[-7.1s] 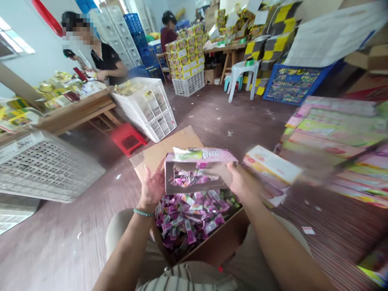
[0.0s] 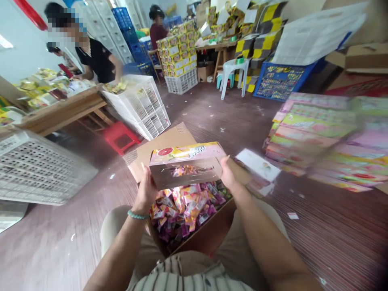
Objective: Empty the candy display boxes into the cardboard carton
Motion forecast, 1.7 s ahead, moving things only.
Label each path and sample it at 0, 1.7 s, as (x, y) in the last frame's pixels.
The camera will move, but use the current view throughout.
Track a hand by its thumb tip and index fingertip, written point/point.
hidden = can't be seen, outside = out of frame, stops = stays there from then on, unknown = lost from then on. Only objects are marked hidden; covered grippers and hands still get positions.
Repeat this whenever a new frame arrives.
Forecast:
pale pink candy display box: (258, 168) (274, 176)
left hand: (143, 163)/(158, 156) (202, 180)/(196, 170)
right hand: (220, 159)/(208, 156) (271, 179)/(276, 177)

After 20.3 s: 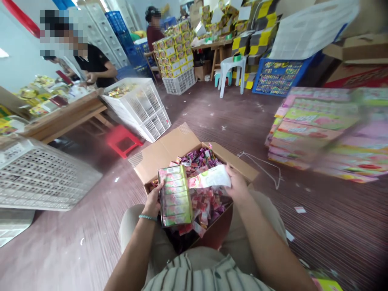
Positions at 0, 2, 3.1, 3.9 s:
green candy display box: (175, 195) (180, 183) (179, 170) (186, 171)
left hand: (167, 181)/(168, 180) (157, 173)/(160, 179) (152, 171)/(146, 148) (153, 179)/(159, 167)

